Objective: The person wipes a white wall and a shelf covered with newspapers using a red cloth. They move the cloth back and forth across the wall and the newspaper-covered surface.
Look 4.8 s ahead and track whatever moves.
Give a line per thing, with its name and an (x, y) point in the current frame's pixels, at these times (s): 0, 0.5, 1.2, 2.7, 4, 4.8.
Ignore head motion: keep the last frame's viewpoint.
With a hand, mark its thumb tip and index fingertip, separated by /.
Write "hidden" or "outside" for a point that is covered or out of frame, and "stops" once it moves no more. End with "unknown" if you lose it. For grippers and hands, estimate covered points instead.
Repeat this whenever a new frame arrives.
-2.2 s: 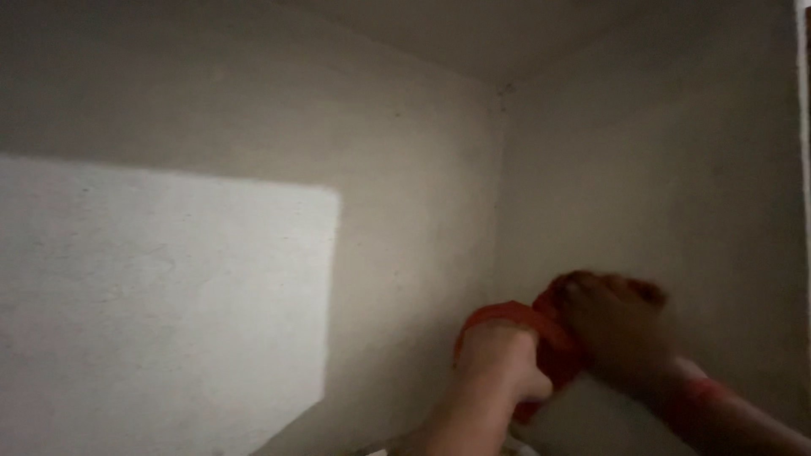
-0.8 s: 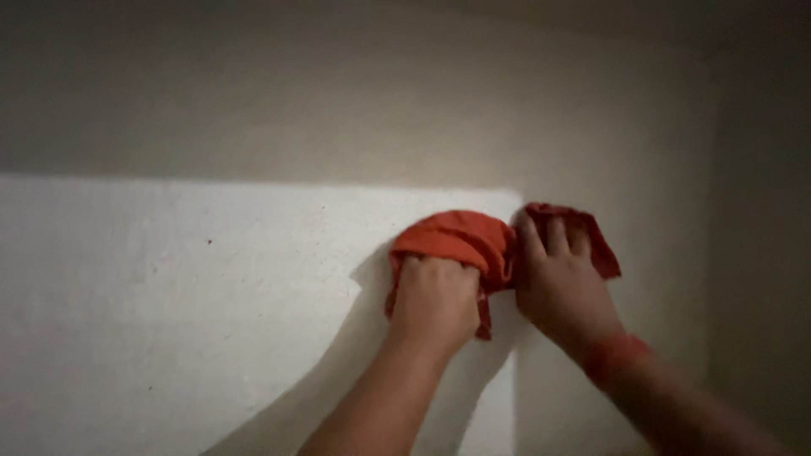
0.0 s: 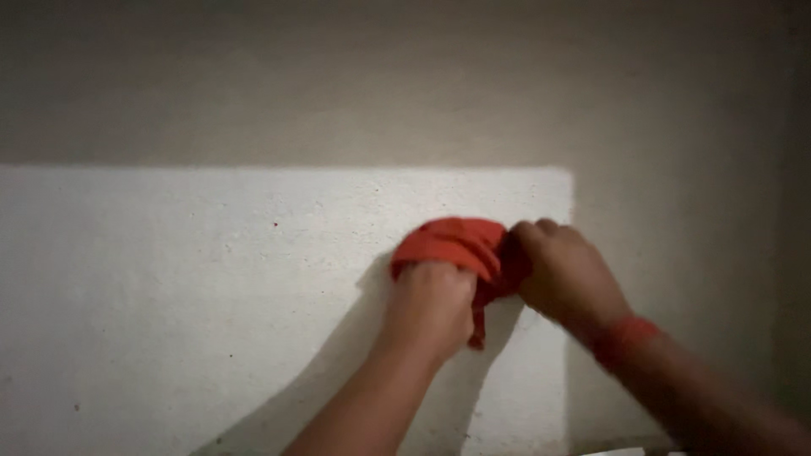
red cloth: (469, 256) (450, 353) (408, 335) outside outside outside
left hand: (452, 298)/(464, 283) (437, 382)/(457, 367) (389, 375)/(404, 364) outside outside outside
right hand: (515, 266)/(512, 247) (497, 371)/(484, 362) (442, 354)/(428, 343) outside outside outside

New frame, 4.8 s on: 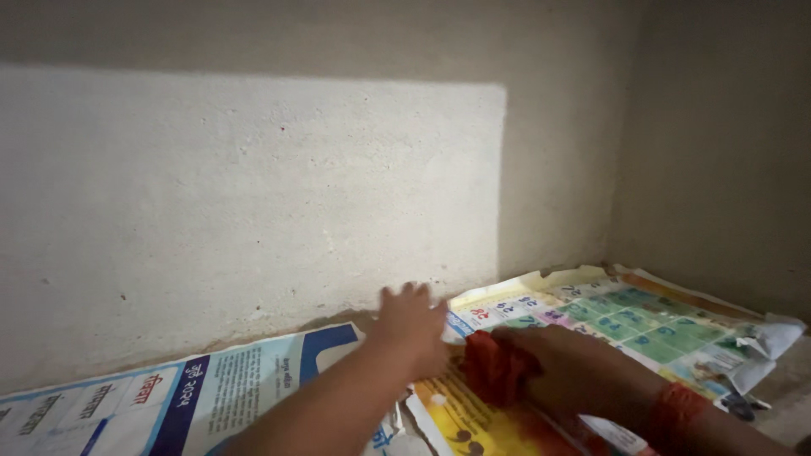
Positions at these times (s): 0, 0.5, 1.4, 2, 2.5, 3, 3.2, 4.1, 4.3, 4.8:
red cloth: (497, 367) (630, 327) (641, 297) (640, 313) (757, 317) (712, 415) (716, 422) (749, 432) outside outside
left hand: (440, 344)/(441, 302) (504, 354)/(467, 326) (502, 357)/(461, 342) (505, 357)/(464, 341) (668, 405)/(649, 389) (646, 417)/(618, 400) (646, 415)/(625, 398) (789, 366)/(748, 335) (782, 427)/(748, 390) outside/(798, 450)
right hand: (517, 375)/(484, 340) (625, 345)/(621, 318) (627, 310)/(622, 296) (623, 315)/(610, 300) (774, 346)/(779, 289) (731, 435)/(726, 370) (741, 433)/(742, 370) outside/(757, 416) outside/(760, 413) outside

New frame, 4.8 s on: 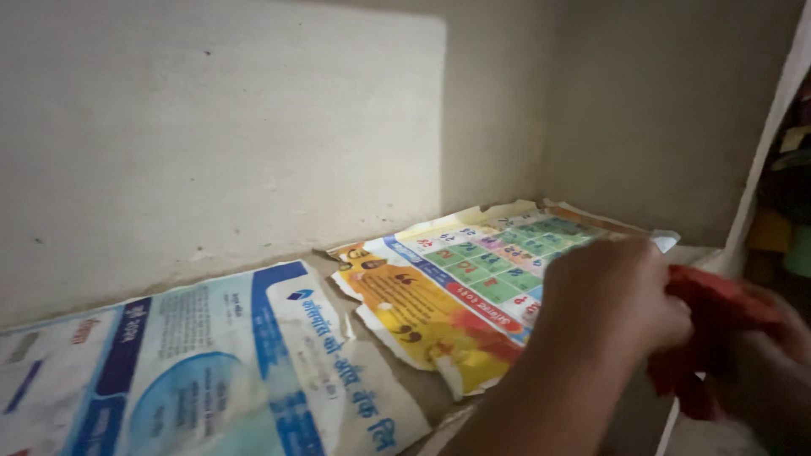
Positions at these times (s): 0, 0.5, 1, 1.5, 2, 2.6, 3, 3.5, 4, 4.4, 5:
red cloth: (705, 327) (692, 325) (674, 310) (670, 301) (672, 281) (698, 272) (671, 324) (674, 299) (720, 293) (764, 237) (747, 207)
left hand: (668, 320)/(646, 303) (641, 265)/(635, 267) (642, 261)/(647, 250) (687, 319)/(673, 284) (658, 309)/(661, 273) (704, 293)/(699, 273) (693, 360)/(686, 348) (692, 333)/(686, 324) (715, 289)/(711, 277) (754, 225)/(737, 200) (748, 215)/(736, 203)
right hand: (699, 319)/(698, 296) (699, 314)/(682, 293) (701, 308)/(693, 308) (657, 312)/(655, 295) (672, 294)/(671, 277) (689, 283)/(680, 271) (673, 351)/(666, 320) (668, 321)/(668, 307) (728, 282)/(713, 279) (783, 219)/(767, 218) (747, 206)/(750, 190)

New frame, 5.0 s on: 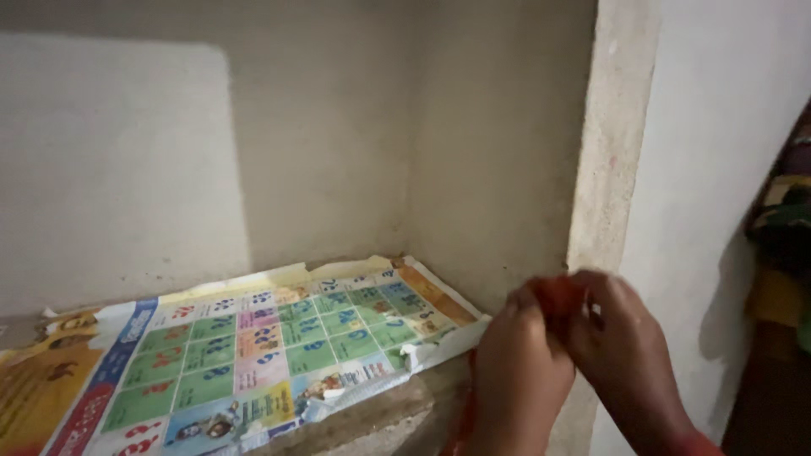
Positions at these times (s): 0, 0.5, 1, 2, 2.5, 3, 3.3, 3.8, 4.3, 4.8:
red cloth: (558, 304) (619, 172) (593, 189) (602, 291) (484, 259) (219, 302) (139, 376) outside outside outside
left hand: (550, 318)/(543, 295) (603, 106)/(586, 72) (547, 126)/(547, 92) (555, 288)/(555, 270) (348, 235)/(368, 255) outside/(39, 302) outside outside outside outside
right hand: (562, 301)/(570, 275) (619, 85)/(630, 69) (650, 122)/(637, 115) (638, 244)/(630, 221) (640, 127)/(644, 111) (430, 168)/(433, 184) (388, 278)/(407, 260) (428, 426)/(437, 386) outside outside/(310, 443)

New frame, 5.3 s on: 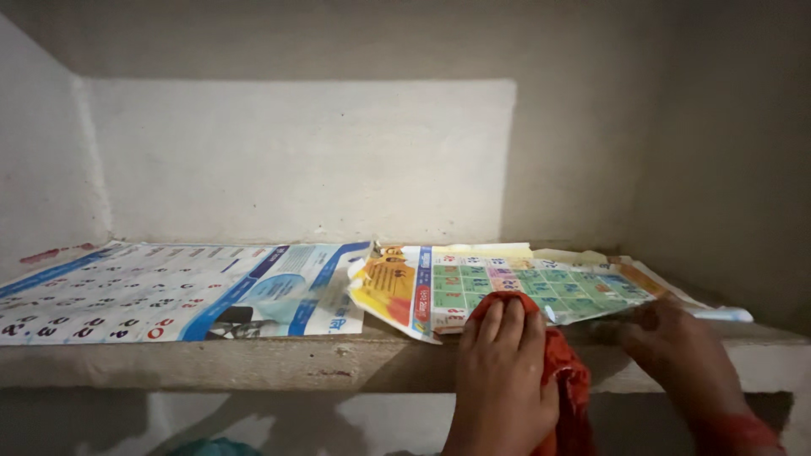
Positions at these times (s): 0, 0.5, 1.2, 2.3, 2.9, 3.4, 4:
red cloth: (547, 361) (534, 360) (490, 359) (425, 390) (367, 369) stops
yellow and green calendar sheet: (507, 285) (518, 287) (525, 287) (500, 296) stops
left hand: (551, 379)/(534, 312) (534, 373)/(515, 305) (493, 376)/(469, 304) (397, 390)/(376, 319) (342, 376)/(334, 317) (337, 386)/(329, 324) (321, 378)/(333, 324)
right hand: (608, 324)/(636, 322) (593, 333)/(588, 333) (539, 337)/(537, 312) (496, 387)/(504, 360) (405, 379)/(412, 352) (420, 371)/(430, 334) (413, 373)/(415, 350)

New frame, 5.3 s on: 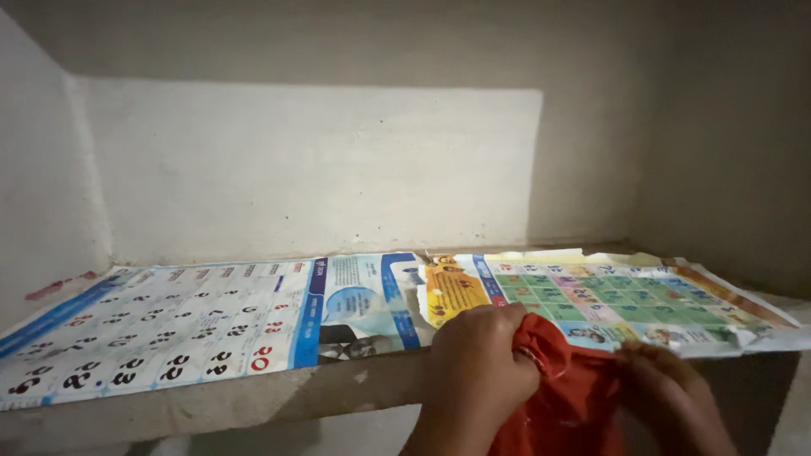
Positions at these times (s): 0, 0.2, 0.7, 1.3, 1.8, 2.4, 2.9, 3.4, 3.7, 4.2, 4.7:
red cloth: (560, 380) (587, 380) (608, 401) (609, 401) (605, 397) (559, 388) (479, 342) (392, 329) (366, 335) (473, 345) (415, 367)
yellow and green calendar sheet: (580, 299) (580, 299) (588, 303) (578, 283) (580, 284) (586, 283) (568, 281) stops
left hand: (518, 351)/(521, 332) (564, 363)/(568, 305) (599, 395)/(589, 376) (595, 395)/(585, 376) (592, 393)/(583, 373) (550, 380)/(551, 353) (469, 316)/(466, 272) (333, 356)/(309, 330) (324, 362)/(308, 329) (350, 402)/(331, 370) (410, 427)/(413, 430)
right hand: (624, 356)/(613, 354) (609, 369)/(582, 376) (674, 354)/(648, 357) (645, 318)/(630, 314) (582, 344)/(567, 325) (524, 329)/(520, 299) (482, 344)/(474, 307) (403, 308)/(389, 279) (381, 305)/(369, 278) (485, 355)/(491, 308) (416, 381)/(421, 346)

